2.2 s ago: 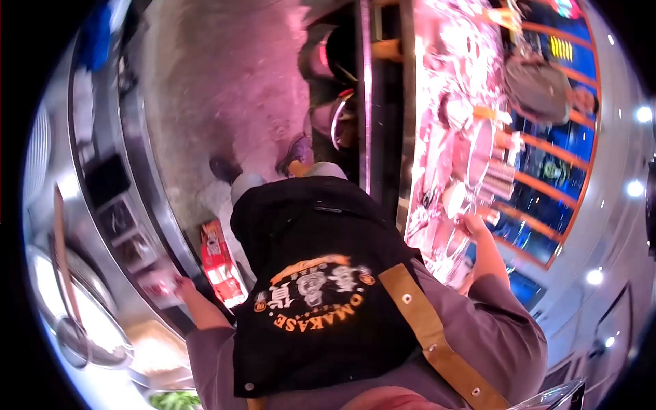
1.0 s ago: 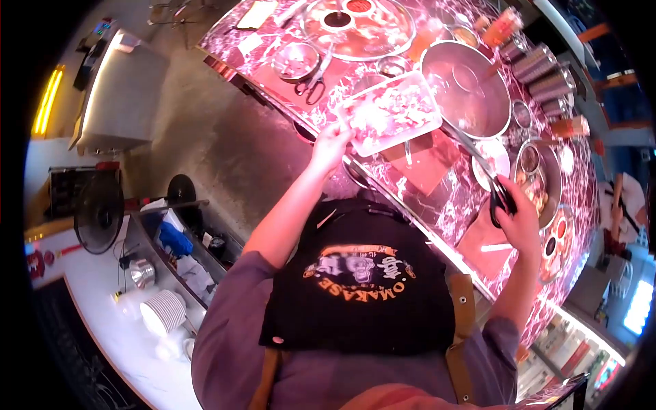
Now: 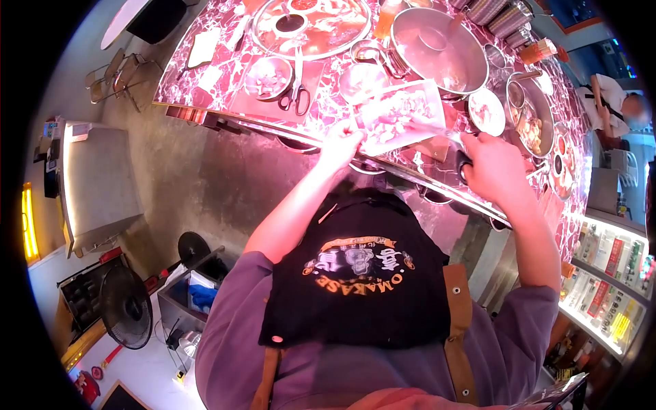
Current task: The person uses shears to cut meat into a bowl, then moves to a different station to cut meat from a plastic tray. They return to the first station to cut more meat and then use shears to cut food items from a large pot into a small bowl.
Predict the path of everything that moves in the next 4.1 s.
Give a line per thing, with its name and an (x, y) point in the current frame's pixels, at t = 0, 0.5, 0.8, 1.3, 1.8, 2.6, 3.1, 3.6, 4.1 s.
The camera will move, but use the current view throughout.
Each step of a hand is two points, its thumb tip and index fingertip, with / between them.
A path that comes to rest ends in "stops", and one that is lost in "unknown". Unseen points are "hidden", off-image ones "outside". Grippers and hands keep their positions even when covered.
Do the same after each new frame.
plastic tray of raw meat: (400, 117) (414, 94) (421, 90) (424, 92) (427, 84) (425, 59) (427, 62) (430, 64) (420, 55)
black-handled kitchen shears: (451, 146) (465, 117) (482, 108) (481, 89) (480, 89) (496, 74) (480, 64) (496, 71) (471, 42)
left hand: (362, 133)/(362, 134) (379, 116)/(379, 117) (389, 112)/(388, 112) (389, 109)/(388, 111) (394, 100)/(393, 102) (400, 78)/(399, 79) (399, 81)/(398, 82) (402, 81)/(400, 77) (396, 74)/(395, 76)
right hand: (470, 165)/(467, 143) (480, 143)/(476, 124) (494, 131)/(491, 115) (503, 107)/(498, 98) (501, 106)/(497, 99) (512, 94)/(504, 76) (502, 85)/(494, 63) (516, 94)/(508, 75) (485, 56)/(484, 46)

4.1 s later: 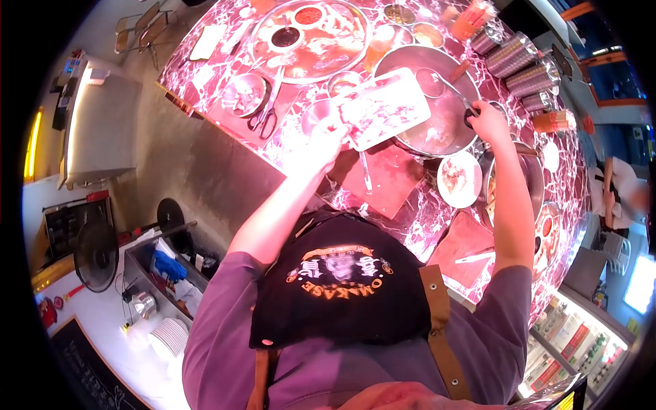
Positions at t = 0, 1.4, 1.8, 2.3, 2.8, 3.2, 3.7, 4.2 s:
plastic tray of raw meat: (383, 109) (391, 114) (382, 112) (394, 120) (397, 122) (390, 116) (374, 111) (400, 127)
black-handled kitchen shears: (461, 99) (479, 121) (463, 97) (447, 139) (431, 160) (476, 136) (476, 97) (427, 151)
left hand: (349, 125)/(346, 128) (360, 125)/(356, 129) (349, 126)/(343, 133) (359, 131)/(353, 134) (362, 130)/(356, 134) (358, 127)/(354, 130) (342, 125)/(337, 131) (363, 131)/(357, 135)
right hand: (472, 120)/(477, 107) (490, 148)/(487, 128) (471, 112)/(476, 100) (460, 163)/(458, 139) (458, 183)/(449, 157) (494, 162)/(486, 137) (484, 124)/(485, 107) (454, 175)/(445, 158)

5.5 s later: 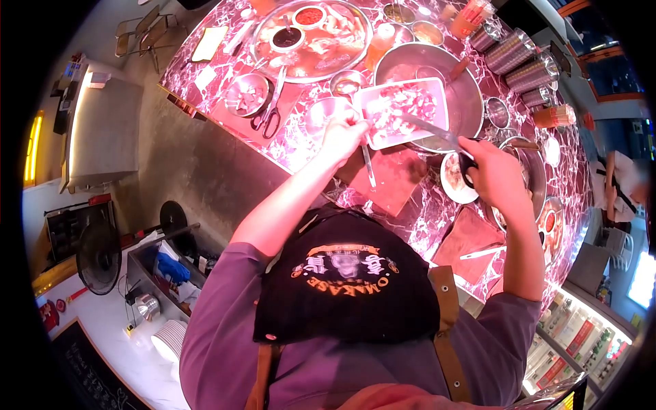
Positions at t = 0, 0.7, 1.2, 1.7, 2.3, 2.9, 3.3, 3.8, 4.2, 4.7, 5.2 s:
plastic tray of raw meat: (402, 113) (406, 112) (410, 110) (406, 109) (406, 103) (373, 104) (402, 118) (424, 132) (415, 121) (394, 118) (406, 119)
black-handled kitchen shears: (449, 139) (445, 144) (453, 138) (461, 142) (494, 124) (470, 90) (438, 153) (437, 172) (476, 158) (472, 100) (455, 141)
left hand: (368, 124)/(362, 127) (370, 120)/(363, 127) (373, 121)/(368, 125) (372, 119)/(366, 124) (369, 118)/(365, 121) (342, 122)/(337, 129) (361, 127)/(355, 132) (375, 135)/(369, 139) (371, 127)/(365, 131) (352, 131)/(349, 133) (363, 127)/(358, 131)
right hand: (473, 168)/(465, 139) (471, 176)/(460, 149) (477, 166)/(468, 138) (482, 174)/(474, 144) (507, 155)/(501, 128) (477, 111)/(481, 95) (463, 175)/(458, 148) (458, 185)/(449, 170) (493, 184)/(483, 157) (479, 117)/(480, 103) (475, 166)/(470, 141)

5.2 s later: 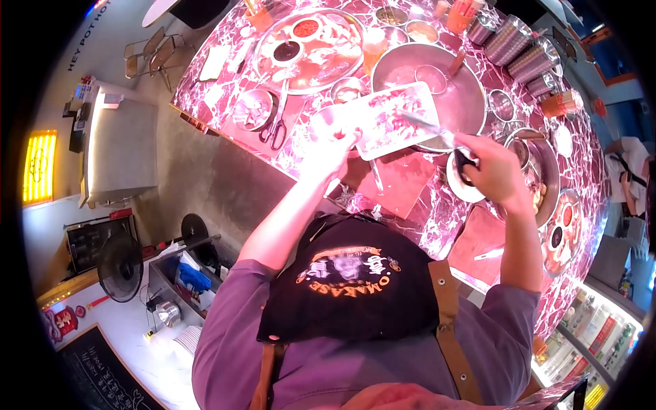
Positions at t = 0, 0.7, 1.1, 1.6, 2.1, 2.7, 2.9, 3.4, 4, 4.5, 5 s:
plastic tray of raw meat: (393, 120) (403, 131) (396, 125) (376, 125) (279, 223) (287, 336) (314, 360) (303, 364) hidden hidden hidden
black-handled kitchen shears: (447, 137) (471, 160) (468, 142) (474, 92) (441, 87) hidden hidden hidden (420, 187) stops
thin metal skewer: hidden hidden hidden hidden hidden hidden hidden hidden hidden (233, 99) (247, 90)
left hand: (358, 132)/(353, 137) (365, 138)/(359, 144) (362, 136)/(356, 141) (336, 148)/(338, 145) (279, 253)/(279, 245) (315, 325)/(314, 321) (334, 348)/(334, 345) (319, 316)/(323, 316) (274, 242)/(272, 242) (229, 114)/(229, 110) (232, 104)/(236, 104)
right hand: (471, 161)/(464, 135) (496, 181)/(484, 158) (491, 168)/(480, 142) (484, 110)/(482, 93) (444, 85)/(450, 88) (413, 120)/(410, 111) (425, 128)/(419, 119) (423, 213)/(425, 201) (336, 174)/(337, 166) (267, 135)/(278, 127) (275, 136)/(286, 124)

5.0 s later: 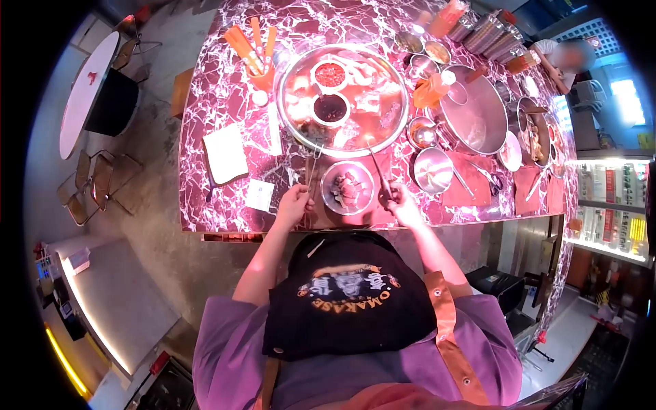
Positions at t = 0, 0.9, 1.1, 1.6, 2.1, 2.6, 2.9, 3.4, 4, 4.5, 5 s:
black-handled kitchen shears: (382, 179) (403, 88) (403, 90) (403, 90) (408, 97) (410, 116) (395, 183) (375, 210) (385, 220) (377, 208) (394, 194)
thin metal skewer: (314, 169) hidden hidden hidden (362, 73) (362, 88) (345, 158) (325, 195) (319, 201) (324, 196) (312, 187)
piece of cooked meat: hidden hidden hidden hidden (377, 71) (378, 86) (369, 151) (343, 185) (339, 198) (339, 190) hidden
left hand: (306, 193)/(308, 191) (355, 76)/(353, 78) (362, 73)/(362, 77) (363, 80)/(361, 83) (363, 73)/(363, 74) (349, 98)/(352, 104) (327, 167)/(331, 170) (313, 203)/(316, 203) (308, 210)/(309, 206) (311, 207)/(311, 201) (297, 196)/(297, 193)
right hand: (388, 202)/(391, 186) (407, 99)/(411, 92) (407, 100)/(411, 92) (408, 103)/(411, 92) (411, 111)/(421, 98) (413, 142)/(423, 117) (403, 208)/(407, 180) (388, 237)/(392, 213) (401, 239)/(399, 218) (389, 233)/(391, 212) (415, 207)/(410, 187)

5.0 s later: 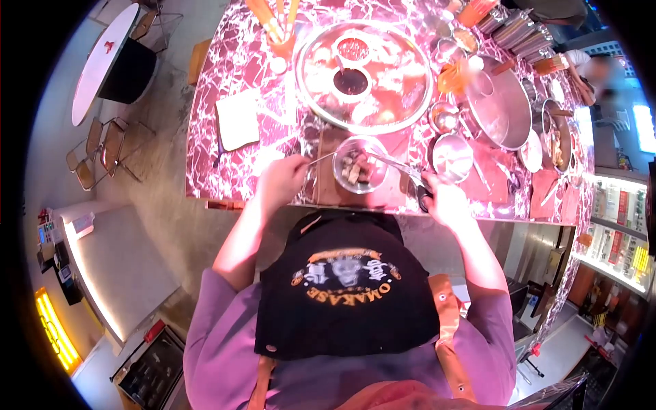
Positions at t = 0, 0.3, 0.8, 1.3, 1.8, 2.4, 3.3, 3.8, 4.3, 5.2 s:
black-handled kitchen shears: (410, 174) (435, 77) (437, 81) (435, 81) (427, 78) (437, 126) (402, 201) (410, 194) (412, 168) (405, 155)
thin metal skewer: (323, 157) (324, 137) (365, 72) (403, 49) (398, 49) (384, 84) (329, 173) (329, 167) (323, 145) hidden
piece of cooked meat: hidden hidden hidden (410, 54) (413, 55) (407, 82) (356, 169) (356, 165) hidden hidden
left hand: (306, 165)/(307, 163) (309, 149)/(310, 149) (355, 79)/(354, 81) (395, 52)/(392, 53) (392, 51)/(388, 52) (367, 89)/(365, 87) (319, 180)/(318, 177) (316, 176)/(316, 175) (314, 161)/(316, 156) (237, 208)/(243, 212)
right hand: (431, 192)/(428, 169) (441, 93)/(447, 83) (440, 88)/(441, 80) (441, 93)/(445, 82) (433, 87)/(442, 76) (444, 153)/(454, 127) (403, 230)/(411, 207) (408, 226)/(416, 202) (407, 192)/(420, 174) (389, 260)/(391, 254)

